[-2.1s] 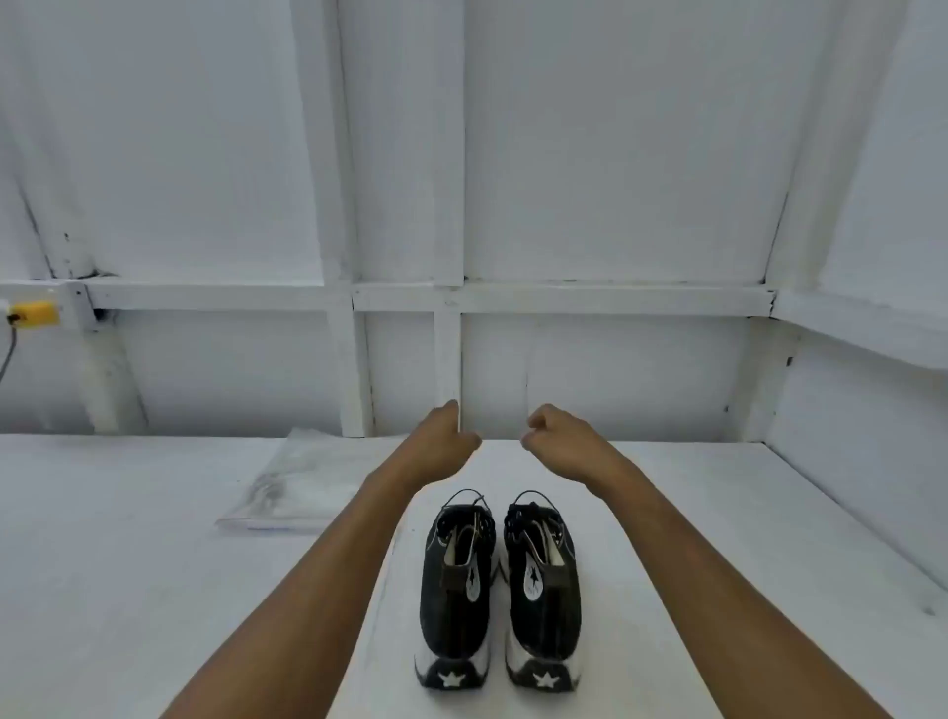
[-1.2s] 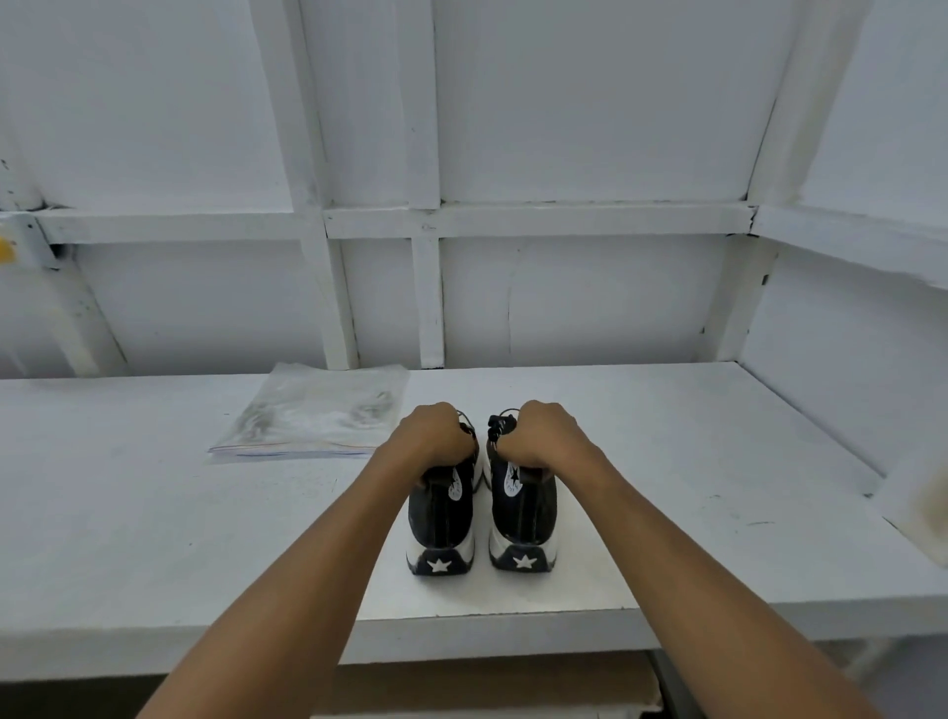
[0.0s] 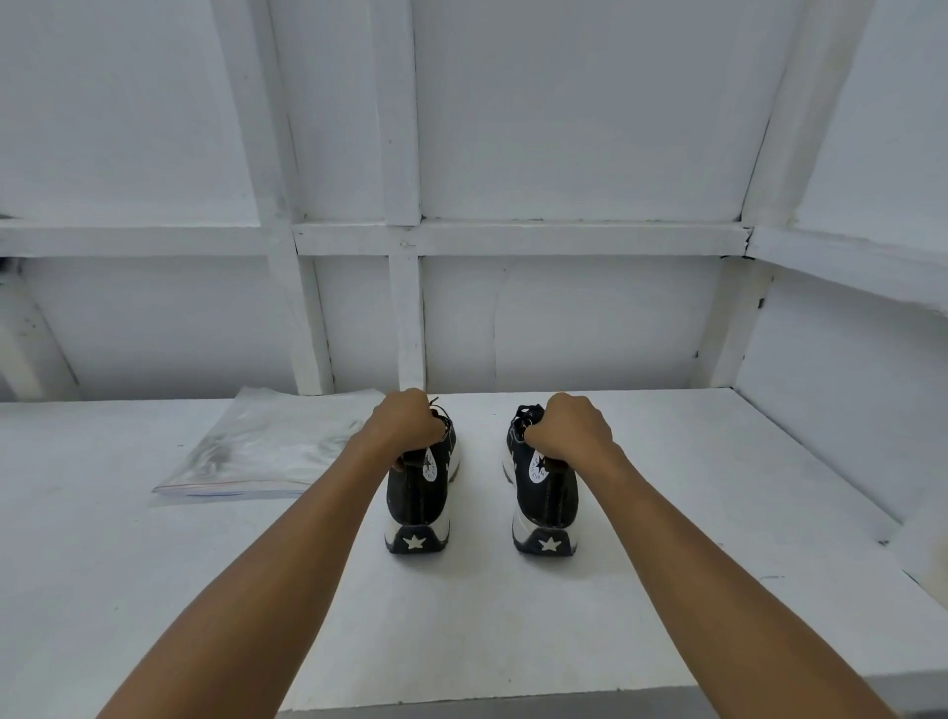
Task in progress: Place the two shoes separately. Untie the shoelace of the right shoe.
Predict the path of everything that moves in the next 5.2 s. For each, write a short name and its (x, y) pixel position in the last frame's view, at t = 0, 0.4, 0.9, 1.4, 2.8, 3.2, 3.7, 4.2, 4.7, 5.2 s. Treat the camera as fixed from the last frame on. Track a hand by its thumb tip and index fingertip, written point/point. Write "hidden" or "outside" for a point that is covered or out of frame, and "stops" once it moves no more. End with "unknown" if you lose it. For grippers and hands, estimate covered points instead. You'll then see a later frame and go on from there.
black high-top sneaker: (421, 486) (397, 477) (355, 496) (353, 476) stops
black high-top sneaker: (542, 486) (568, 480) (600, 494) stops
black shoelace: (488, 466) (488, 466) (488, 466) (488, 466) (587, 414) (597, 404) (574, 399) (579, 411) (591, 401) (592, 401)
left hand: (425, 425)/(420, 427) (388, 410)/(390, 416) (351, 430)/(350, 439) (419, 400)/(425, 401) (574, 430)/(572, 436) (579, 378)/(574, 398) (548, 334)/(545, 347) (571, 416)/(560, 423) (586, 400)/(579, 411) (589, 407)/(587, 416)
right hand: (545, 433)/(554, 433) (580, 423)/(584, 428) (607, 436)/(613, 444) (615, 396)/(616, 430) (601, 414)/(595, 428) (595, 402)/(595, 420) (581, 407)/(584, 422) (592, 416)/(587, 426) (595, 412)/(593, 425) (596, 410)/(601, 414)

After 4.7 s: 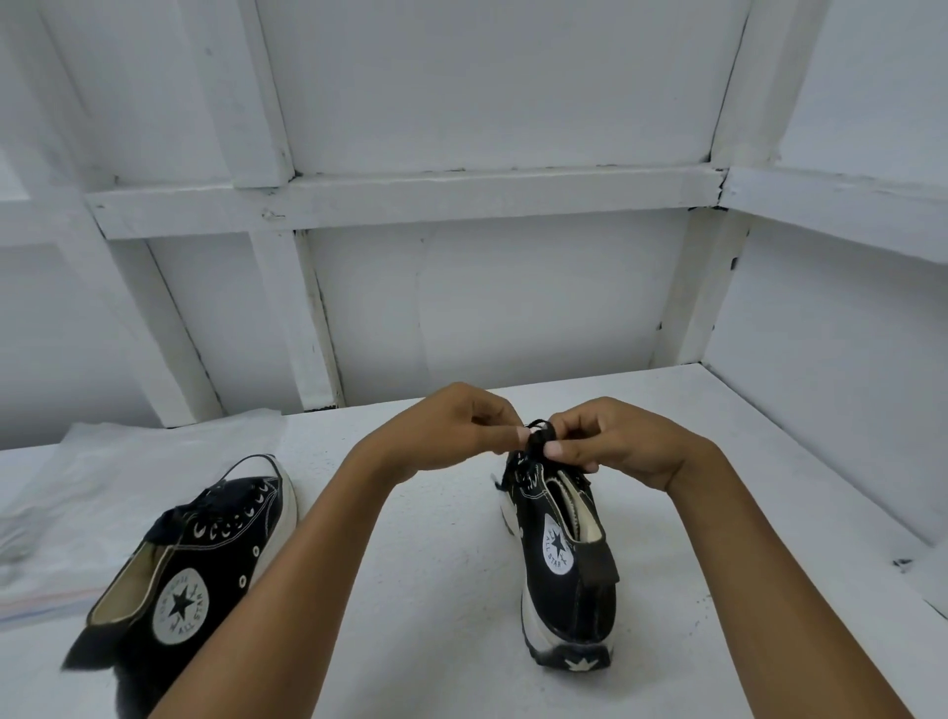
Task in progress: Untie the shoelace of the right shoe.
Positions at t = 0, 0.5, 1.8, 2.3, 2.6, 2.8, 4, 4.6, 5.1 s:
black shoelace: (536, 440) (537, 441) (577, 416) (535, 386) (490, 474) (493, 498) (561, 482) (584, 438) (540, 481)
left hand: (530, 432)/(522, 447) (534, 443)/(533, 455) (567, 437)/(549, 455) (481, 366)/(483, 350) (457, 408)/(446, 425) (492, 423)/(472, 452) (499, 483)/(496, 504) (501, 480)/(508, 502) (506, 473)/(507, 498)
right hand: (542, 453)/(542, 461) (545, 447)/(552, 450) (582, 399)/(578, 383) (582, 419)/(578, 396) (602, 405)/(605, 396) (547, 437)/(570, 449) (605, 482)/(584, 468) (597, 402)/(614, 404) (538, 482)/(546, 482)

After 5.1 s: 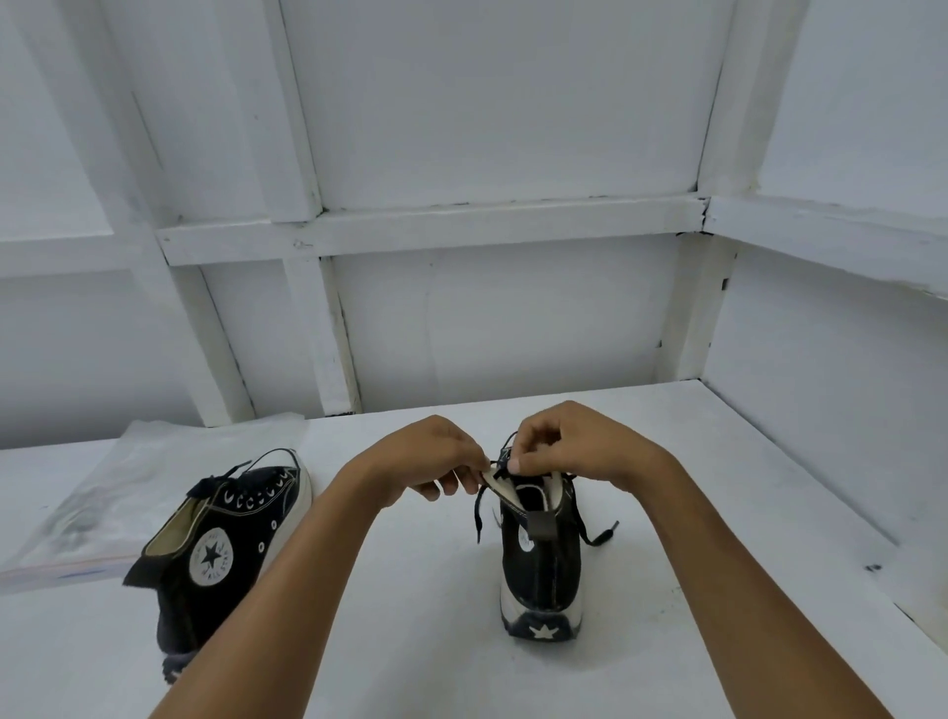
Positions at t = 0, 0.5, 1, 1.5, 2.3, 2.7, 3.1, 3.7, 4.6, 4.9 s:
black shoelace: (511, 467) (603, 439) (598, 506) (509, 462) (455, 476) (465, 491) (525, 471) (552, 449) (582, 465) (538, 447)
left hand: (486, 463)/(484, 483) (488, 453)/(486, 461) (537, 471)/(529, 475) (488, 437)/(490, 431) (452, 379)/(444, 393) (451, 399)/(425, 414) (499, 456)/(490, 477) (492, 464)/(486, 478) stops
right hand: (510, 469)/(517, 469) (576, 381)/(581, 385) (543, 456)/(568, 471) (563, 464)/(574, 470) (563, 469)/(576, 472) (552, 460)/(554, 461) (548, 461)/(523, 465) (549, 427)/(552, 432) (518, 420)/(531, 430) (514, 468)/(516, 473)

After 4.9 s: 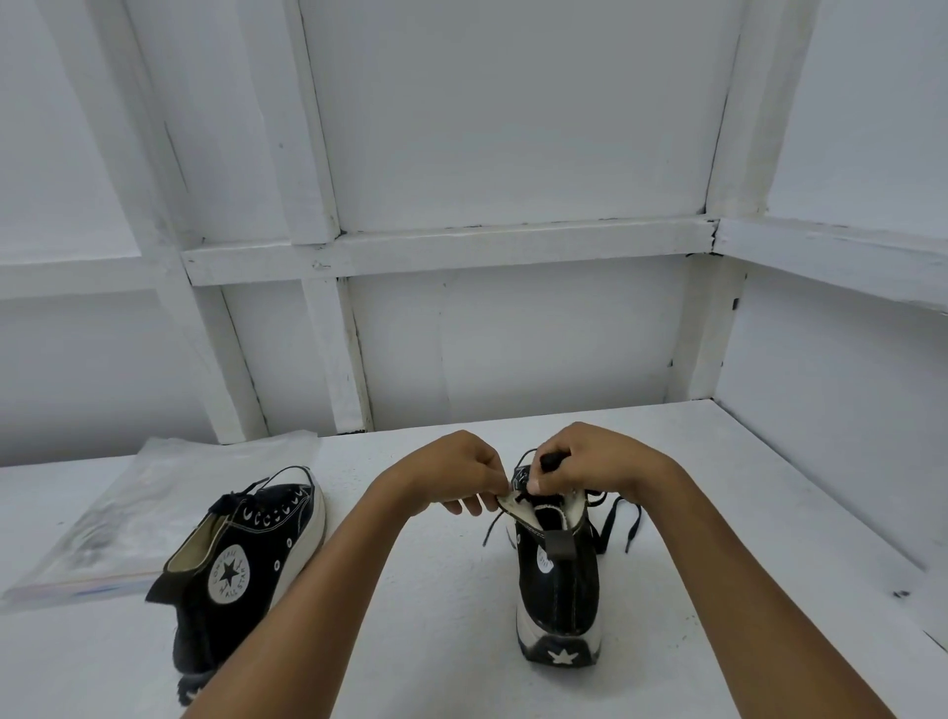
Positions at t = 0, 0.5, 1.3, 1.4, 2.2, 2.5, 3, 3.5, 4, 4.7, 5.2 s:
black shoelace: (554, 465) (613, 455) (613, 541) (616, 542) (618, 549) (622, 550) (522, 474) (531, 438) (478, 519) (531, 486) (556, 479)
left hand: (506, 483)/(504, 494) (504, 484)/(502, 495) (558, 486)/(554, 486) (562, 492)/(555, 493) (564, 467)/(551, 485) (566, 469)/(549, 479) (565, 431)/(549, 440) (541, 400)/(544, 409) (468, 411)/(459, 407) (495, 485)/(503, 490) (504, 483)/(516, 475)
right hand: (531, 487)/(533, 492) (594, 398)/(592, 397) (575, 490)/(592, 491) (577, 493)/(595, 491) (578, 497)/(590, 495) (584, 497)/(595, 500) (581, 498)/(594, 498) (583, 495)/(592, 501) (579, 488)/(573, 485) (550, 487)/(544, 488) (543, 463)/(549, 468)

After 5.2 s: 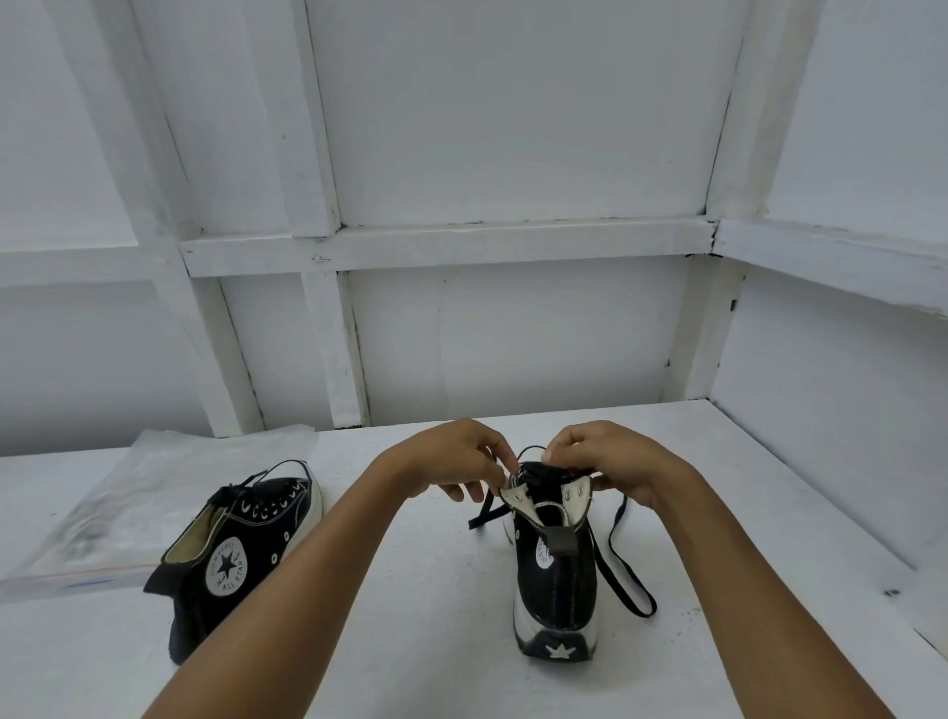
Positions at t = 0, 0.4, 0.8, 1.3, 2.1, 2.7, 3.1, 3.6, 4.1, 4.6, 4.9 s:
black shoelace: (555, 476) (545, 475) (601, 478) (579, 478) (613, 478) (622, 539) (617, 536) (508, 473) (618, 539) (514, 429) (557, 480)
left hand: (503, 479)/(515, 472) (507, 470)/(510, 472) (537, 451)/(517, 484) (511, 477)/(511, 494) (512, 478)/(516, 492) (513, 475)/(518, 482) (557, 486)/(557, 488) (493, 448)/(486, 455) (571, 499)/(563, 496) (537, 388)/(534, 398) (564, 486)/(555, 487)
right hand: (543, 460)/(548, 465) (538, 468)/(537, 471) (548, 426)/(558, 430) (537, 464)/(544, 467) (567, 443)/(577, 450) (551, 474)/(575, 488) (585, 498)/(595, 495) (591, 507)/(596, 509) (591, 505)/(595, 510) (583, 502)/(587, 503) (575, 499)/(584, 502)

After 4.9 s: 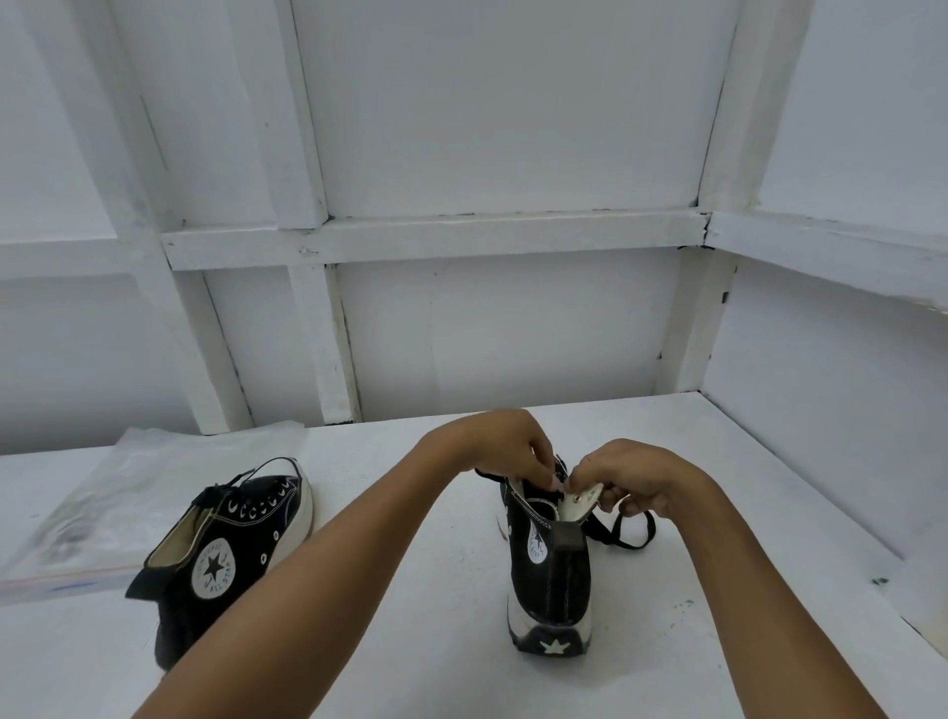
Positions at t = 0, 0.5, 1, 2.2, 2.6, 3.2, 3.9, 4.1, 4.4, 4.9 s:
black shoelace: (551, 474) (496, 432) (445, 424) (540, 450) (569, 467) (605, 506) (588, 450) (604, 475) (607, 504) (603, 505)
left hand: (558, 480)/(549, 481) (516, 397)/(522, 409) (442, 355)/(451, 359) (509, 477)/(504, 487) stops
right hand: (569, 493)/(578, 497) (572, 492)/(577, 495) (573, 491)/(580, 493) (547, 446)/(548, 448) (540, 449)/(545, 457) (527, 491)/(534, 488) (553, 402)/(550, 416) (540, 420)/(549, 432) (537, 474)/(543, 478) (533, 468)/(546, 469)

